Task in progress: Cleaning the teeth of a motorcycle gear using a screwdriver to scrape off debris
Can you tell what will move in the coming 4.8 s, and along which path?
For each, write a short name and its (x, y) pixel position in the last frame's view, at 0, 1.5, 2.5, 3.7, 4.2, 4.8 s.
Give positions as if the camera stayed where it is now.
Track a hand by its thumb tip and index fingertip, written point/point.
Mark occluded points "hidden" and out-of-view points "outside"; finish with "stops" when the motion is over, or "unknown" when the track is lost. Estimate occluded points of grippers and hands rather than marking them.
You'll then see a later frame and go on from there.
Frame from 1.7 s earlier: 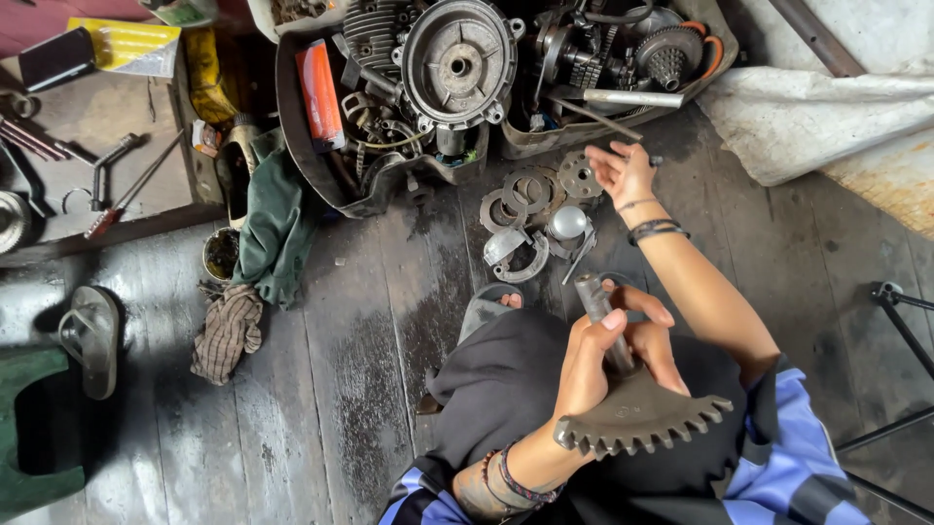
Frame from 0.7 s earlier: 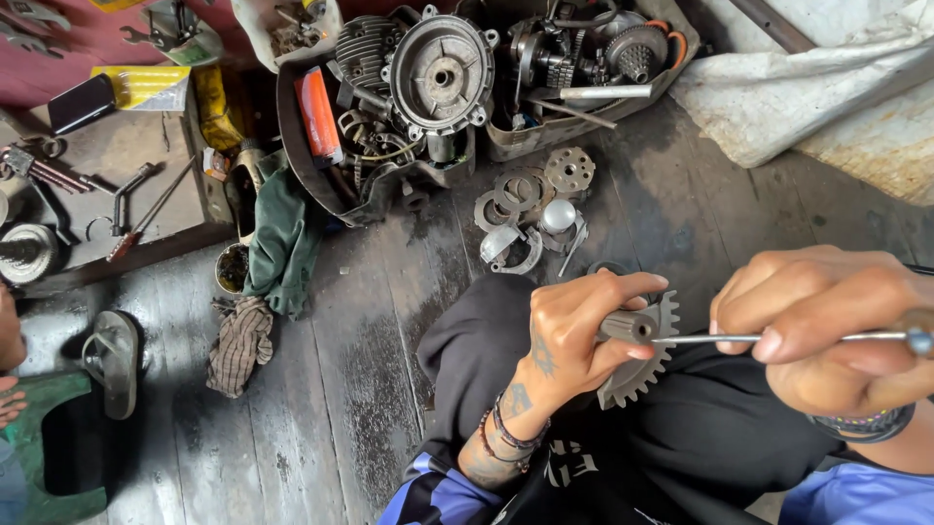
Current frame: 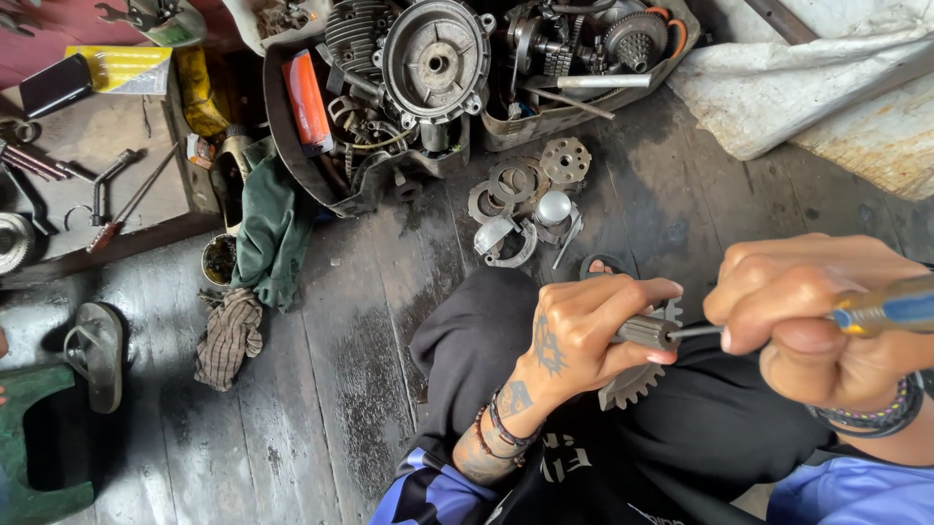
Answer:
blue-handled screwdriver: (832, 318) (801, 337) (753, 199) (818, 275) (804, 338) (799, 332)
left hand: (682, 351)/(668, 293) (675, 339)/(654, 291) (693, 365)/(671, 312) (688, 370)/(666, 323) (681, 379)/(668, 329) (679, 379)/(666, 330)
right hand: (787, 323)/(739, 337) (872, 358)/(780, 336) (745, 225)/(733, 295) (808, 269)/(753, 321) (851, 332)/(791, 341) (798, 322)/(787, 345)

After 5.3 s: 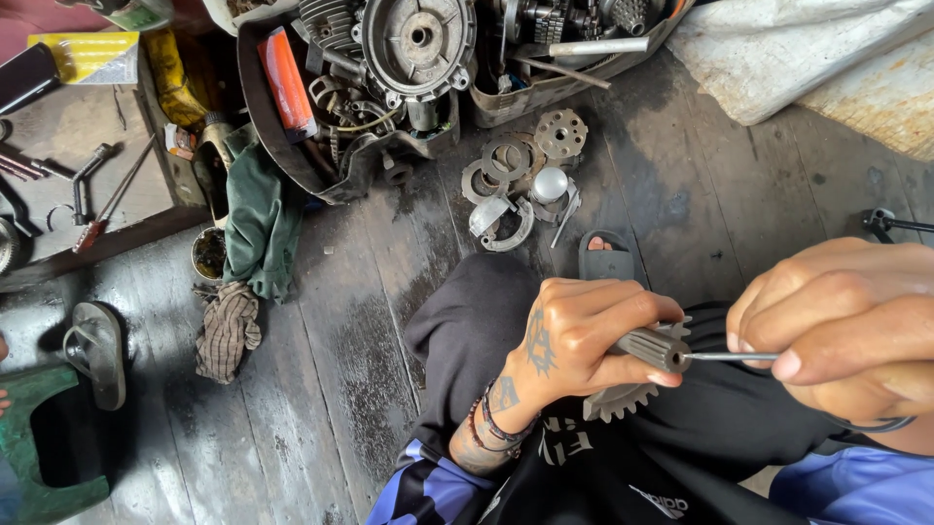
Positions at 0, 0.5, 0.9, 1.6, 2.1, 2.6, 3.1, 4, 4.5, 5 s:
blue-handled screwdriver: (817, 357) (816, 342) (814, 316) (815, 347) (814, 343) (813, 347) (812, 340) (821, 356) (811, 206) (836, 350)
left hand: (687, 378)/(670, 322) (687, 376)/(667, 319) (688, 379)/(665, 321) (687, 375)/(667, 317) (686, 375)/(664, 318) (687, 374)/(666, 318) (686, 372)/(666, 315) (688, 365)/(666, 314) (690, 375)/(666, 322) (682, 346)/(659, 308)
right hand: (764, 353)/(801, 367) (842, 331)/(797, 350) (883, 312)/(869, 306) (849, 337)/(794, 346) (879, 332)/(798, 344) (892, 340)/(797, 345) (898, 346)/(809, 335) (791, 352)/(767, 361) (788, 233)/(751, 299) (793, 360)/(749, 339)

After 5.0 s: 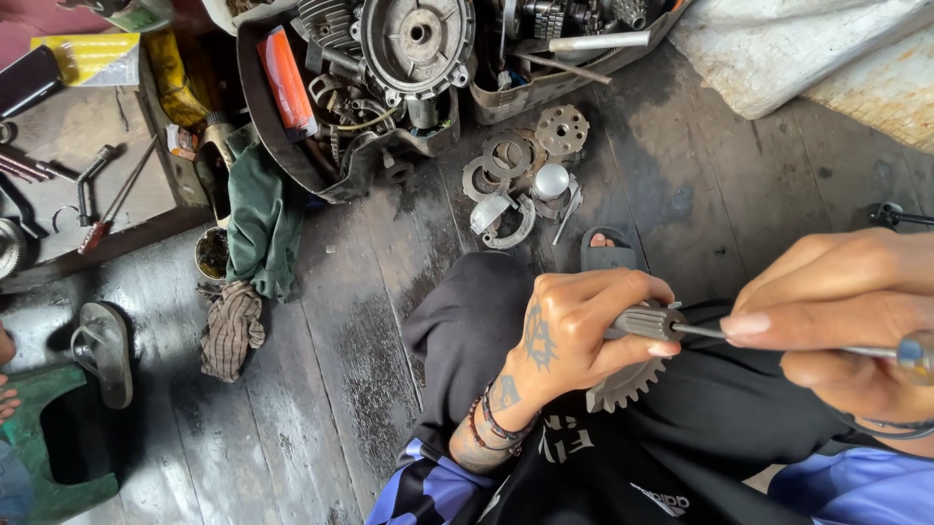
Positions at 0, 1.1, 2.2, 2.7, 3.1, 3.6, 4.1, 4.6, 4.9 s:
blue-handled screwdriver: (839, 347) (828, 317) (828, 309) (858, 285) (858, 298) (876, 289) (871, 247) (890, 273) (857, 266)
left hand: (683, 344)/(659, 305) (687, 340)/(664, 305) (684, 340)/(659, 303) (685, 345)/(662, 309) (686, 341)/(659, 306) (681, 327)/(660, 296) (669, 312)/(656, 284) (671, 317)/(658, 288) (673, 322)/(659, 290)
right hand: (795, 358)/(750, 337) (729, 328)/(749, 311) (720, 320)/(735, 310) (794, 341)/(807, 225) (894, 344)/(915, 280) outside/(898, 200) outside outside/(895, 240) (918, 266)/(839, 229)

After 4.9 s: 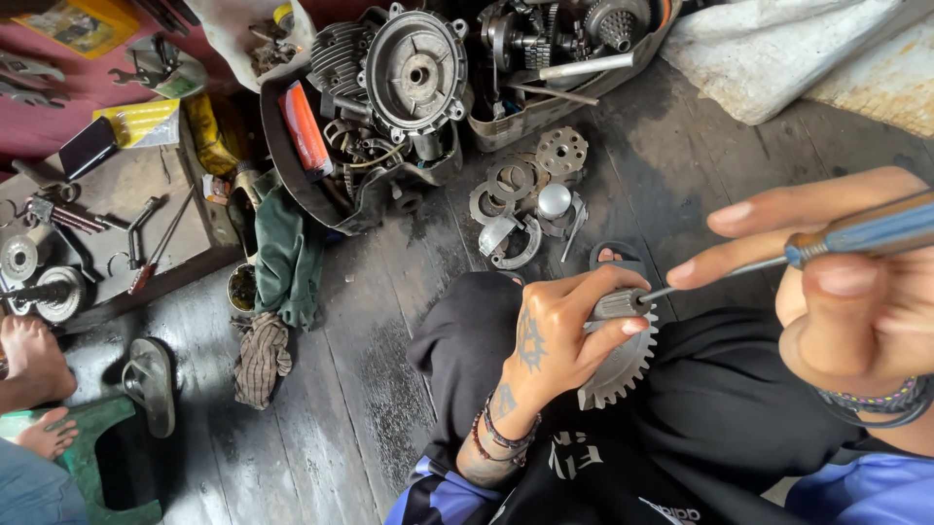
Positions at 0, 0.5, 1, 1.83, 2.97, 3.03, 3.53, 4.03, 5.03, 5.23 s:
blue-handled screwdriver: (803, 254) (820, 281) (808, 273) (708, 171) (814, 360) (809, 374) (823, 405) (832, 361) (817, 286) (818, 305)
left hand: (649, 319)/(639, 291) (651, 324)/(638, 297) (654, 328)/(639, 296) (653, 342)/(639, 310) (648, 317)/(633, 294) (646, 313)/(631, 290) (630, 303)/(622, 282) (649, 322)/(630, 285) (661, 317)/(638, 277) (662, 320)/(638, 283)
right hand: (851, 249)/(786, 221) outside/(873, 231) (897, 305)/(865, 288) (736, 141)/(778, 38) (792, 382)/(775, 338) (782, 408)/(752, 350) (847, 471)/(828, 424) (868, 382)/(828, 329) (900, 300)/(802, 268) (911, 318)/(848, 282)

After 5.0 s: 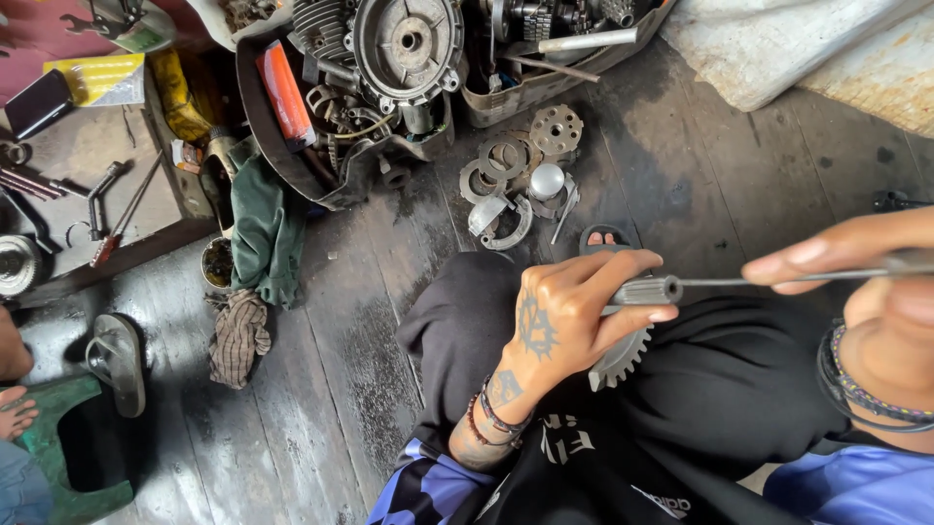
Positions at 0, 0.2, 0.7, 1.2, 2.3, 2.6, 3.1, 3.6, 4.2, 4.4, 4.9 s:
toothed sector gear with splined shaft: (625, 332) (624, 333) (618, 343) (617, 337) (620, 339) (616, 331) (602, 360) (584, 350) (477, 245) (480, 242) (492, 239)
blue-handled screwdriver: (832, 276) (826, 295) (828, 212) (812, 176) (829, 353) (807, 350) (838, 334) (675, 181) (613, 176) (582, 216) (577, 239)
left hand: (672, 305)/(649, 263) (674, 309)/(649, 269) (664, 319)/(648, 278) (662, 310)/(642, 274) (657, 313)/(644, 280) (639, 291)/(630, 272) (645, 311)/(627, 280) (587, 267)/(595, 275) (444, 214)/(454, 222) (445, 216)/(456, 227) (447, 212)/(465, 213)
right hand: (924, 294)/(815, 257) (925, 311)/(859, 272) (903, 209)/(849, 208) (889, 157)/(861, 135) (799, 345)/(766, 340) (767, 345)/(741, 322) (815, 338)/(812, 303) (653, 206)/(675, 137) (589, 167)/(584, 172) (568, 215)/(561, 214) (574, 229)/(584, 213)

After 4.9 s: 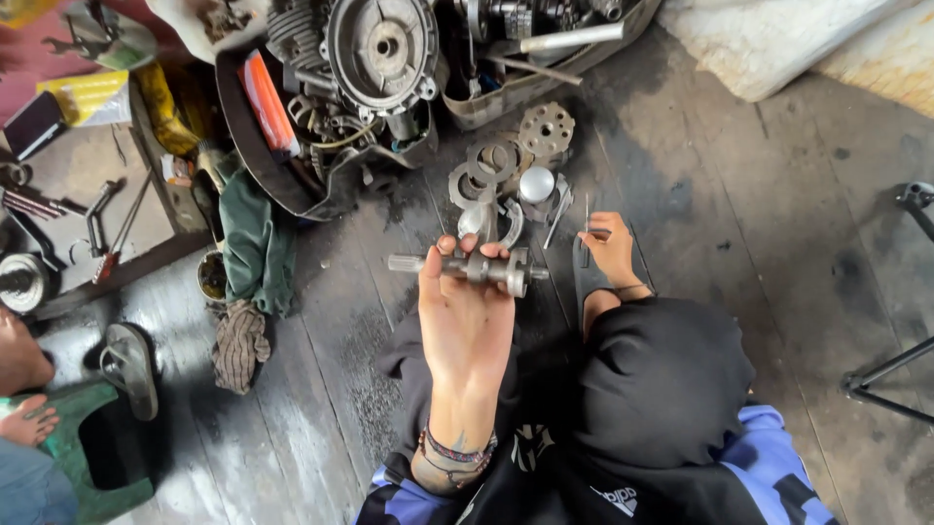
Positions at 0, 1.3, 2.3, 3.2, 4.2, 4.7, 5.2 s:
toothed sector gear with splined shaft: (476, 268) (487, 279) (498, 331) (491, 289) (528, 299) (541, 305) (545, 309)
blue-handled screwdriver: (585, 242) (563, 241) hidden hidden hidden hidden hidden
left hand: (428, 242)/(446, 243) (462, 272)/(458, 256) (494, 345)/(403, 286) (535, 289)/(499, 270) (553, 309)/(522, 274) (562, 312)/(529, 282) (567, 314)/(537, 278)
right hand: (582, 232)/(592, 215) (553, 206)/(565, 217) (584, 253)/(571, 226) (632, 227)/(620, 212) (583, 305)/(581, 287) (596, 312)/(589, 290) (598, 311)/(592, 291)

